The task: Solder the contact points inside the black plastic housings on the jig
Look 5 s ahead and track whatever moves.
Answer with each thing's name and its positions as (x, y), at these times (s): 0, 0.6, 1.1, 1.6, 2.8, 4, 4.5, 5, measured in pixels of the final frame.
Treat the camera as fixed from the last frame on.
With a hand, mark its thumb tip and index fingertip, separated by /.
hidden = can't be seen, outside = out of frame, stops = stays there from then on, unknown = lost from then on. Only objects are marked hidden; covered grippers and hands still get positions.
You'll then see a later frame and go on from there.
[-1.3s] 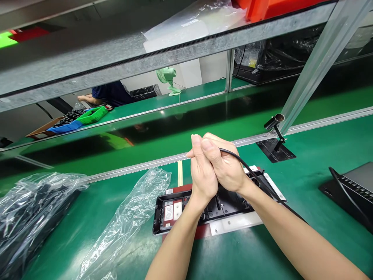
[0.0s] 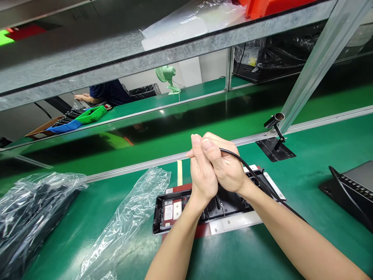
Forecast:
left hand: (205, 146)/(187, 126) (203, 145)/(193, 124) (210, 150)/(196, 125) unknown

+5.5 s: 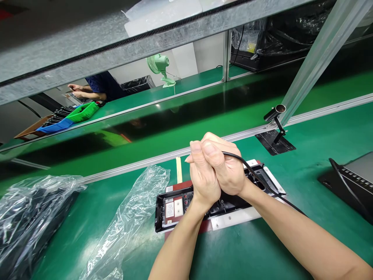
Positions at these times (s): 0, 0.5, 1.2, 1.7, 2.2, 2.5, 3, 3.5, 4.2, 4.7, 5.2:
yellow-handled soldering iron: (219, 173) (219, 173) (218, 173) (219, 174) (218, 174) (218, 174) (215, 175) (209, 175) (208, 175) (206, 178) (206, 178)
left hand: (213, 145)/(213, 162) (202, 146)/(212, 153) (199, 145)/(217, 159) (200, 145)/(213, 158) (201, 142)/(211, 157) (203, 144)/(216, 157) (196, 143)/(223, 160) (183, 158)/(208, 153) (220, 233)/(205, 194) (219, 231)/(208, 197) (218, 233)/(208, 197)
right hand: (205, 145)/(187, 164) (205, 145)/(186, 163) (204, 145)/(187, 163) (205, 146)/(188, 164) (205, 146)/(186, 165) (205, 146)/(186, 165) (205, 145)/(188, 163) (202, 146)/(182, 155) (214, 140)/(213, 166) (211, 142)/(214, 168) (214, 143)/(213, 169)

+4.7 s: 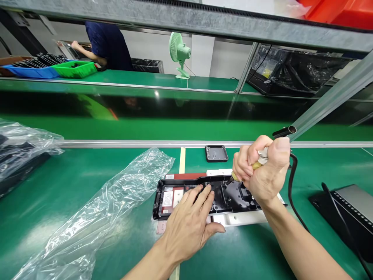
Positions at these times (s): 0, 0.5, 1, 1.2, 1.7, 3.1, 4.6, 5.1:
right hand: (281, 129)/(257, 160) (288, 131)/(257, 161) (289, 131)/(256, 162) (292, 130)/(256, 162) (292, 130)/(256, 162) (282, 135)/(252, 166) (287, 129)/(255, 162) (286, 131)/(254, 160)

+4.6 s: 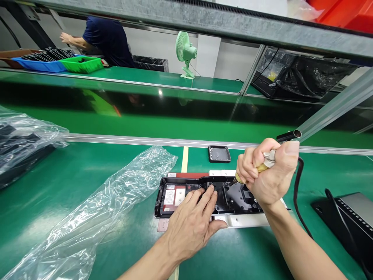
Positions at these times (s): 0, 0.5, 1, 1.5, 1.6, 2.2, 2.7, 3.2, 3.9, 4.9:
right hand: (300, 132)/(262, 164) (298, 133)/(262, 162) (298, 134)/(262, 162) (297, 136)/(261, 161) (297, 137)/(261, 162) (292, 134)/(261, 161) (298, 134)/(262, 160) stops

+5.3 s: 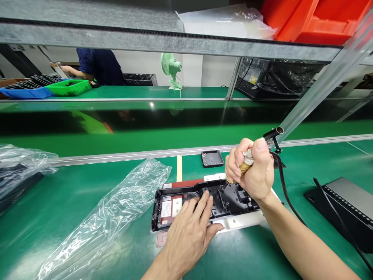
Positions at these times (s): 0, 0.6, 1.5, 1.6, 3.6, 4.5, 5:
yellow-handled soldering iron: (242, 168) (241, 166) (244, 164) (244, 165) (292, 127) stops
left hand: (219, 224)/(213, 198) (219, 223)/(213, 198) (218, 223)/(213, 198) (218, 224)/(213, 198) (213, 224)/(213, 199) (221, 233)/(214, 198) unknown
right hand: (263, 135)/(242, 164) (258, 137)/(240, 160) (251, 135)/(241, 158) (243, 140)/(240, 162) (301, 121)/(300, 117) (258, 183)/(252, 184) (276, 180)/(275, 188)

